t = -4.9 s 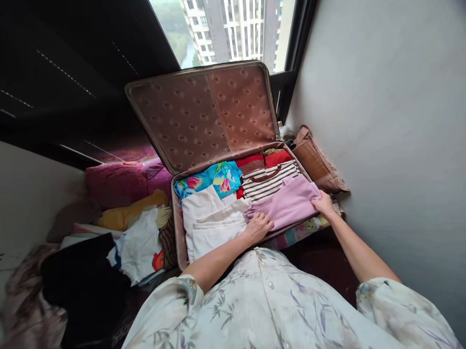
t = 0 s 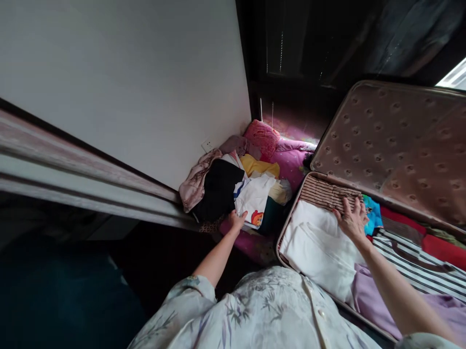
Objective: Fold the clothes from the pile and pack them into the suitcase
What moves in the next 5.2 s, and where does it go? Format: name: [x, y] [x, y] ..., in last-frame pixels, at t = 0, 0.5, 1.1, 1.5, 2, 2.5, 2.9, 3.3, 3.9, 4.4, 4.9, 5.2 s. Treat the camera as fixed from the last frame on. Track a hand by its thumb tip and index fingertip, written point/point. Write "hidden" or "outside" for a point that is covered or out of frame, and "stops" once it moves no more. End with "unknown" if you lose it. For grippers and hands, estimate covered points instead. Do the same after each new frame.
white cartoon-print T-shirt: [254, 201] [254, 201] [254, 201] [254, 201] [254, 201] [253, 197] [253, 197] [253, 197] [247, 186] [285, 211] [362, 201] [372, 256]
left hand: [248, 212]/[243, 206] [247, 211]/[241, 206] [257, 222]/[257, 211] [253, 217]/[256, 212] [253, 211]/[254, 208] [253, 222]/[257, 211] [254, 217]/[255, 211] [253, 212]/[252, 213] [244, 176]/[246, 179] [289, 182]/[295, 182] unknown
right hand: [335, 210]/[343, 199] [296, 234]/[296, 219] [299, 244]/[297, 233] [302, 248]/[300, 238] [307, 250]/[305, 240] [310, 250]/[307, 241] [309, 250]/[306, 242] [308, 251]/[305, 243] [308, 246]/[307, 238] [317, 216]/[331, 200] outside [449, 327]/[440, 303]

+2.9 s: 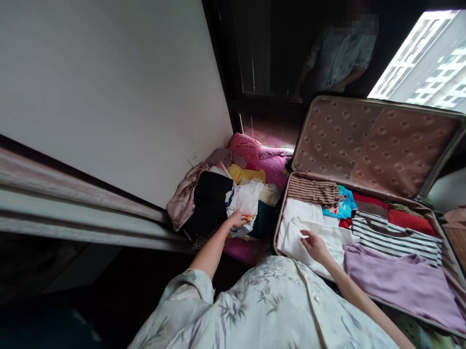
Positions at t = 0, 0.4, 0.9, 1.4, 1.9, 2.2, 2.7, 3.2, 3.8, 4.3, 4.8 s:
white cartoon-print T-shirt: [245, 203] [245, 203] [239, 189] [276, 200] [332, 181] [347, 223] [323, 231] [319, 220] stops
left hand: [249, 221]/[249, 216] [247, 217]/[246, 219] [235, 180]/[237, 183] [276, 173]/[280, 175] unknown
right hand: [303, 240]/[299, 234] [302, 240]/[299, 235] [301, 236]/[300, 229] [304, 205]/[312, 189] [400, 186]/[399, 184] [406, 261]/[397, 246] [360, 237]/[356, 233] [326, 246]/[322, 232] [328, 244]/[320, 229] [326, 242]/[322, 232] [324, 225]/[320, 216]

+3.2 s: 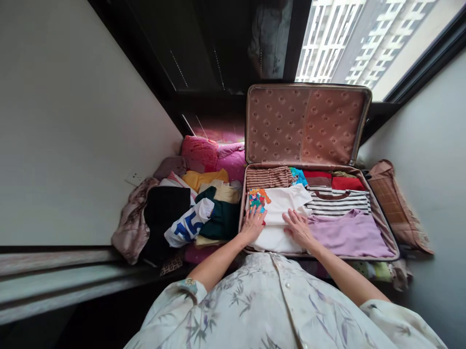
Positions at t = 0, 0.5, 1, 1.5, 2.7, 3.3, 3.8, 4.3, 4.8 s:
white cartoon-print T-shirt: [278, 205] [277, 204] [277, 203] [278, 204] [273, 206] [271, 213] [267, 188] [256, 217] [270, 175]
left hand: [262, 224]/[267, 211] [257, 224]/[262, 208] [256, 204]/[254, 197] [271, 203]/[269, 198] [268, 218]/[269, 211] [264, 196]/[263, 196] [219, 169]/[223, 167] [239, 204]/[237, 205] [174, 142]/[162, 143]
right hand: [288, 226]/[283, 215] [289, 224]/[281, 213] [288, 223]/[284, 214] [282, 209]/[278, 201] [270, 213]/[269, 212] [266, 208]/[275, 209] [309, 205]/[304, 196] [265, 212]/[264, 196] [350, 124]/[357, 125]

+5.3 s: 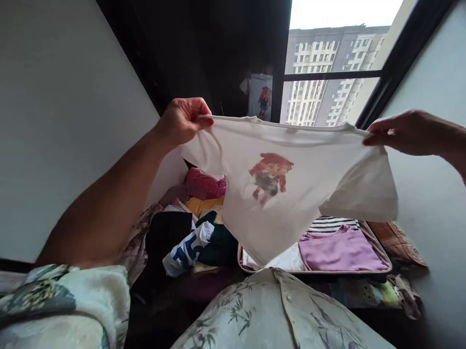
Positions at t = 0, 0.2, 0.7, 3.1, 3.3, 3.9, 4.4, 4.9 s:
white cartoon-print T-shirt: [277, 180] [280, 185] [286, 186] [297, 183] [294, 174] [281, 191] [274, 225] [277, 230]
left hand: [215, 124]/[208, 122] [219, 128]/[217, 126] [232, 137]/[225, 133] [272, 155]/[263, 150] [278, 140]/[277, 137] [265, 212]/[259, 211] [262, 288]/[261, 279] [275, 274]/[274, 267]
right hand: [360, 141]/[371, 133] [359, 144]/[369, 141] [365, 136]/[370, 137] [351, 160]/[353, 151] [321, 143]/[324, 139] [309, 207]/[305, 206] [303, 284]/[290, 282] [305, 295]/[298, 292]

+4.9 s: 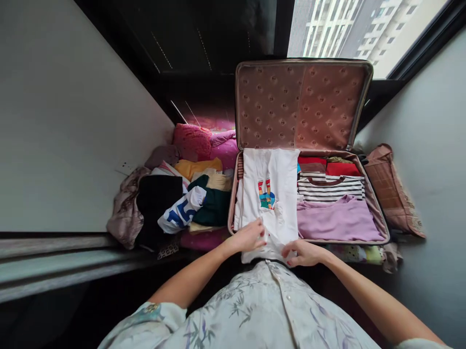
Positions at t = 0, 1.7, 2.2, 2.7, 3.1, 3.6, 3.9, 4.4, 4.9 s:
left hand: [263, 246]/[263, 239] [252, 254]/[252, 257] [247, 254]/[247, 255] [258, 255]/[261, 252] [249, 247]/[249, 256] [249, 247]/[244, 251] [239, 248]/[237, 253] [233, 257]/[229, 260] [239, 250]/[236, 251]
right hand: [291, 265]/[284, 261] [234, 158]/[240, 156] [235, 156]/[240, 153] [256, 156]/[257, 154] [261, 155]/[258, 149] [252, 148]/[250, 146] [252, 145]/[251, 144] [251, 144]/[251, 145] [266, 139]/[267, 136]

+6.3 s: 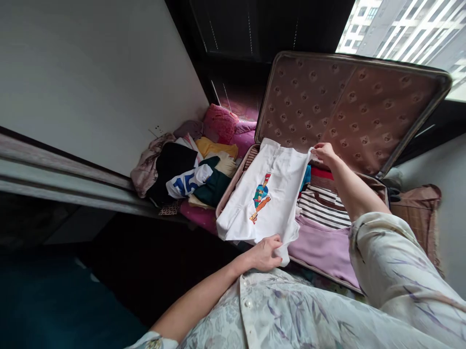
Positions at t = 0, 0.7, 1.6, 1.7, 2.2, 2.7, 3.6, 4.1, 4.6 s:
white cartoon-print T-shirt: [265, 196] [262, 196] [262, 194] [262, 194] [260, 196] [260, 198] [255, 203] [254, 204] [254, 200]
left hand: [278, 261]/[275, 258] [242, 240]/[243, 239] [261, 257]/[267, 249] [254, 250]/[259, 249] [231, 241]/[238, 227] [228, 238]/[224, 226] [219, 245]/[221, 235] [219, 243]/[224, 245] [221, 233]/[224, 233]

